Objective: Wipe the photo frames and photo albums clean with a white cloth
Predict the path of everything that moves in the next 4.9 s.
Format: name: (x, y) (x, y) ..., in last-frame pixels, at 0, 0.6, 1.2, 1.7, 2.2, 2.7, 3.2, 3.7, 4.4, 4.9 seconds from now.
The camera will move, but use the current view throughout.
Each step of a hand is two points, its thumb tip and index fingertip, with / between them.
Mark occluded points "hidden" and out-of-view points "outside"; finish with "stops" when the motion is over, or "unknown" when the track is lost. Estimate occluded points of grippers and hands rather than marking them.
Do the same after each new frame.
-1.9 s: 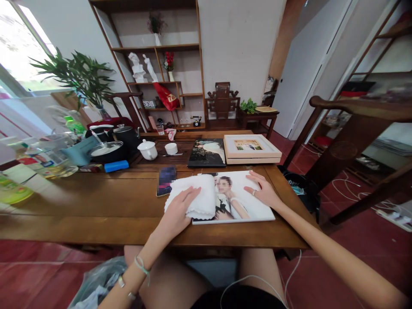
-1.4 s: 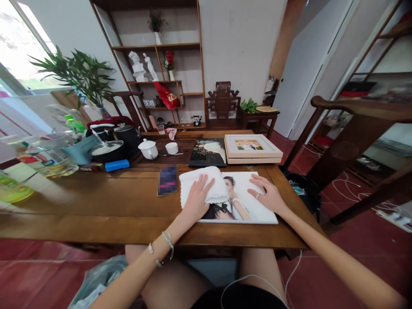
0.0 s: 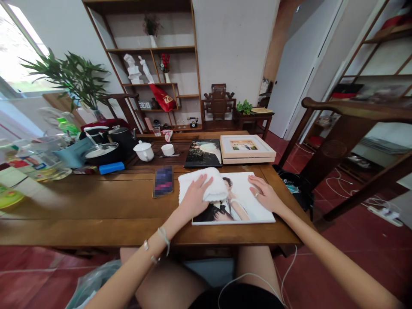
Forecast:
white cloth with scalloped edges: (202, 186) (212, 221) (209, 186) (215, 191) (223, 200) (229, 184) (227, 207) (203, 195) (228, 183) (236, 207)
left hand: (202, 201)/(213, 180) (204, 239)/(228, 209) (210, 202)/(222, 181) (219, 207)/(227, 184) (224, 218)/(236, 193) (236, 201)/(238, 178) (226, 225)/(238, 198) (205, 211)/(213, 185) (232, 199)/(238, 178) (242, 223)/(247, 195)

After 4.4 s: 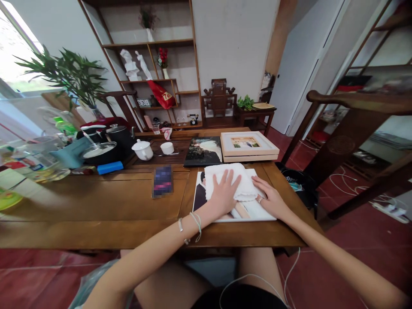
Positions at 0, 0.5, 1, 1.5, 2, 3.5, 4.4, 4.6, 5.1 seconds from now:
white cloth with scalloped edges: (230, 183) (238, 208) (237, 206) (244, 172) (232, 191) (219, 177) (208, 183) (206, 176) (212, 204)
left hand: (234, 199)/(240, 177) (245, 225)/(250, 195) (239, 222)/(249, 195) (247, 179)/(254, 168) (230, 206)/(248, 186) (222, 192)/(233, 173) (210, 200)/(221, 179) (209, 190)/(218, 172) (207, 224)/(228, 197)

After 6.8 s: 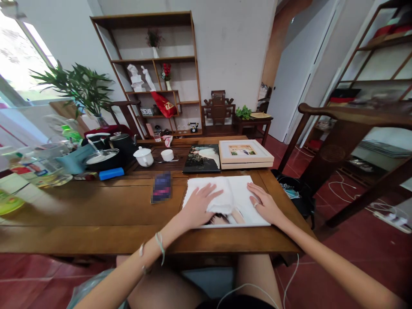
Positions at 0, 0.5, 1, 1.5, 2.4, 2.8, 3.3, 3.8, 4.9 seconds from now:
white cloth with scalloped edges: (209, 196) (213, 199) (206, 193) (213, 199) (226, 207) (223, 183) (229, 227) (227, 185) (229, 186)
left hand: (210, 212)/(223, 192) (214, 217)/(227, 194) (208, 211)/(221, 190) (216, 215)/(227, 192) (233, 227)/(240, 200) (238, 196)/(238, 180) (232, 253)/(250, 224) (235, 200)/(241, 180) (227, 199)/(245, 188)

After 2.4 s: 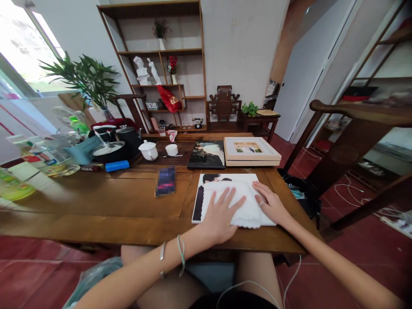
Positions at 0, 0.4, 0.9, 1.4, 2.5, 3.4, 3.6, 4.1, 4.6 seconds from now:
white cloth with scalloped edges: (230, 203) (228, 180) (233, 224) (232, 182) (234, 183) (248, 174) (242, 175) (217, 210) (210, 177)
left hand: (237, 224)/(245, 197) (243, 193)/(243, 177) (236, 250)/(255, 223) (239, 197)/(247, 178) (232, 196)/(250, 186) (255, 179)/(255, 177) (249, 183)/(248, 177) (213, 227)/(232, 203) (214, 189)/(222, 174)

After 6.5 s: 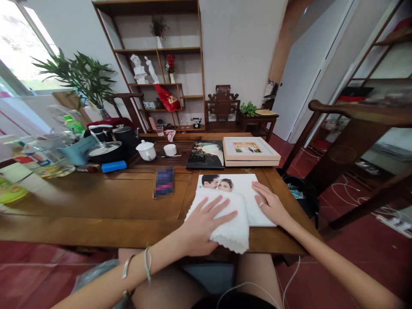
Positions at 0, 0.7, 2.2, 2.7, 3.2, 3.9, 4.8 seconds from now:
white cloth with scalloped edges: (218, 219) (210, 192) (235, 218) (227, 182) (242, 230) (245, 227) (231, 192)
left hand: (213, 239)/(236, 213) (212, 210)/(225, 188) (238, 243)/(251, 210) (237, 197)/(241, 179) (255, 263)/(262, 224) (259, 256)/(260, 216) (231, 210)/(248, 193)

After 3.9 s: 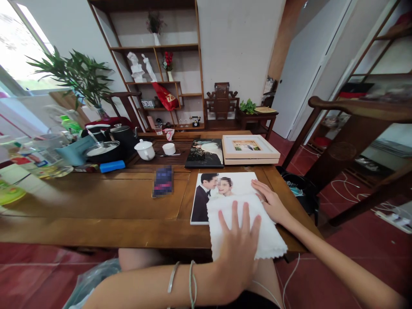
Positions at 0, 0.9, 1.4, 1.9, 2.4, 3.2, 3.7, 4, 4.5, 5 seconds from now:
white cloth with scalloped edges: (244, 226) (231, 190) (238, 178) (233, 175) (208, 175) (211, 198) (210, 177) (213, 215) (215, 185) (215, 197)
left hand: (259, 254)/(259, 214) (230, 208)/(247, 191) (249, 187)/(248, 175) (246, 182)/(242, 171) (214, 186)/(220, 173) (215, 216)/(226, 194) (216, 189)/(222, 174) (212, 230)/(228, 204) (222, 201)/(229, 182) (220, 216)/(230, 193)

